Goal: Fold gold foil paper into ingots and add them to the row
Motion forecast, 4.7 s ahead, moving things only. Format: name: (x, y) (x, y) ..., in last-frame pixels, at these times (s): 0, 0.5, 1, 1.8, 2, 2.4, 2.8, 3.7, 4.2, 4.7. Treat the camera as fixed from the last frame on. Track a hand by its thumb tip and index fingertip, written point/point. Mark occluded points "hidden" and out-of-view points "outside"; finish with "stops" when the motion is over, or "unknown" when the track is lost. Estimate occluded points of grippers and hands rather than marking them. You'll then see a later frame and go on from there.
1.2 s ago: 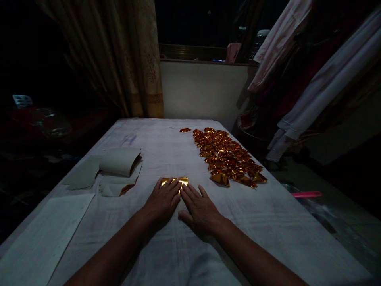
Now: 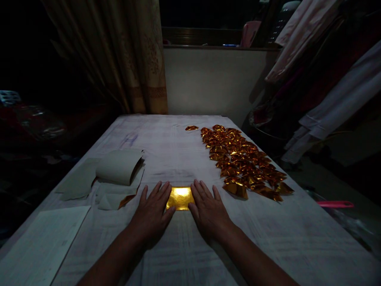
left hand: (173, 207)/(173, 188) (172, 210)/(176, 197) (174, 207)/(176, 201) (172, 198)/(168, 204) (172, 196)/(167, 203) (172, 195)/(167, 203) (171, 196)/(166, 203) (174, 213)/(183, 201) (164, 212)/(171, 199) (165, 210)/(171, 198)
right hand: (189, 203)/(190, 186) (191, 202)/(192, 185) (185, 213)/(190, 185) (198, 198)/(199, 204) (198, 197)/(199, 202) (198, 197)/(199, 202) (198, 197)/(199, 200) (198, 197)/(197, 197) (199, 196)/(196, 196) (177, 225)/(181, 198)

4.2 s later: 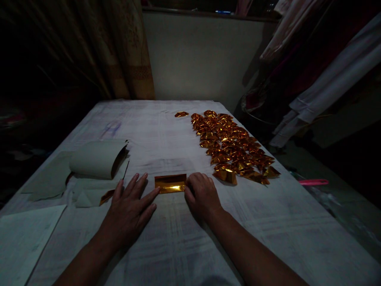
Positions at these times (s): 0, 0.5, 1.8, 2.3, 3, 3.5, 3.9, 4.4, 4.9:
gold foil paper sheet: (171, 184) (171, 183) (170, 185) (169, 187) (171, 192) (171, 177) stops
left hand: (152, 203)/(159, 190) (152, 202)/(159, 189) (151, 191)/(154, 190) (155, 184)/(153, 177) (172, 172)/(185, 159) (172, 191)/(173, 192) (164, 200)/(166, 198) (159, 190)/(158, 183) (172, 208)/(178, 194)
right hand: (188, 185)/(185, 186) (165, 216)/(170, 188) (191, 190)/(183, 187) (177, 194)/(175, 180) (189, 181)/(181, 173) (184, 193)/(180, 191) (184, 193)/(182, 192) (185, 185)/(185, 188) (185, 184)/(185, 187)

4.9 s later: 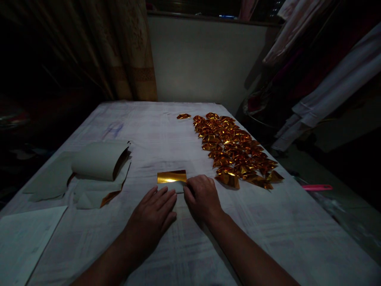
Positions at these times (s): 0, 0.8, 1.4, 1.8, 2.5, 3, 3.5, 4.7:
left hand: (174, 212)/(179, 198) (173, 215)/(178, 197) (173, 216)/(177, 195) (173, 214)/(178, 193) (162, 216)/(158, 196) (178, 219)/(178, 195) (167, 217)/(171, 195) (158, 195)/(157, 185)
right hand: (187, 187)/(187, 190) (187, 188)/(184, 189) (184, 191)/(179, 185) (174, 211)/(174, 188) unknown

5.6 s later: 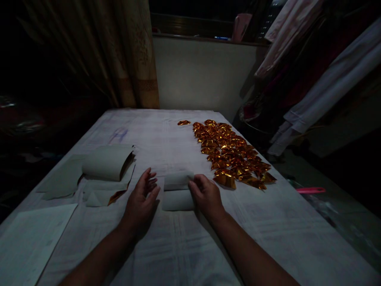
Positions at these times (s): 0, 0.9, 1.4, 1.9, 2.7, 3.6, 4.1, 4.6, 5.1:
gold foil paper sheet: (179, 191) (177, 195) (179, 191) (178, 190) (177, 190) (174, 186) stops
left hand: (158, 186)/(152, 171) (174, 210)/(174, 191) (171, 205)/(173, 194) (172, 206)/(174, 194) (170, 206)/(172, 197) (179, 216)/(181, 197) (179, 217)/(181, 194) stops
right hand: (190, 182)/(191, 183) (184, 207)/(179, 197) (195, 191)/(186, 182) (199, 192)/(191, 178) (188, 198)/(182, 196) (187, 186)/(185, 189) (187, 185)/(187, 189) (187, 184)/(188, 188) (186, 185)/(187, 181)

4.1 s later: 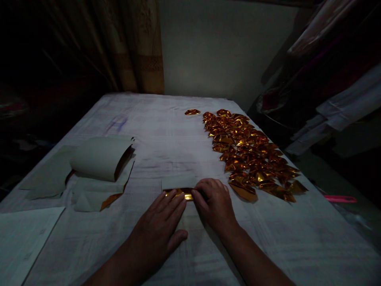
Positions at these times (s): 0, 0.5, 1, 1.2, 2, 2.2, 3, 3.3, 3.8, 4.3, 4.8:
left hand: (184, 230)/(188, 202) (184, 230)/(189, 201) (184, 229)/(188, 200) (184, 230)/(188, 200) (183, 227)/(188, 201) (174, 230)/(178, 201) (166, 227)/(169, 201) (178, 219)/(181, 201) (168, 223)/(170, 198) (165, 223)/(168, 196) (168, 215)/(175, 207)
right hand: (194, 190)/(195, 194) (194, 189)/(196, 193) (194, 190)/(195, 185) (191, 193)/(194, 183) (187, 211)/(184, 189) (187, 213)/(186, 189) (186, 220)/(188, 193) (187, 218)/(190, 192) (185, 216)/(188, 190) (186, 212)/(187, 188) (179, 206)/(176, 202)

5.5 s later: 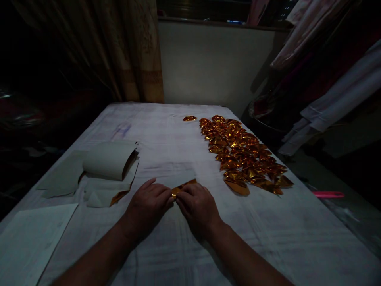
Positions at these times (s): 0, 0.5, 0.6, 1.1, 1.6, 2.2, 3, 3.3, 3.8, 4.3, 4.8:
gold foil paper sheet: (178, 187) (176, 184) (176, 185) (177, 185) (177, 185) (178, 185) (181, 186) (180, 187) (181, 185) (183, 186) (185, 191)
left hand: (172, 198)/(172, 197) (171, 192)/(170, 194) (170, 192)/(170, 194) (171, 190)/(168, 195) (170, 191)/(168, 195) (168, 190)/(169, 191) (166, 206)/(177, 196) (167, 208)/(179, 197) (165, 211)/(175, 198) (169, 207)/(178, 199) (177, 200)/(181, 192)
right hand: (178, 199)/(177, 200) (177, 196)/(178, 197) (179, 194)/(179, 197) (181, 193)/(182, 197) (182, 192)/(181, 195) (184, 196)/(181, 196) (182, 210)/(178, 196) (184, 214)/(181, 200) (184, 212)/(181, 200) (203, 195)/(195, 182) (201, 197)/(191, 180)

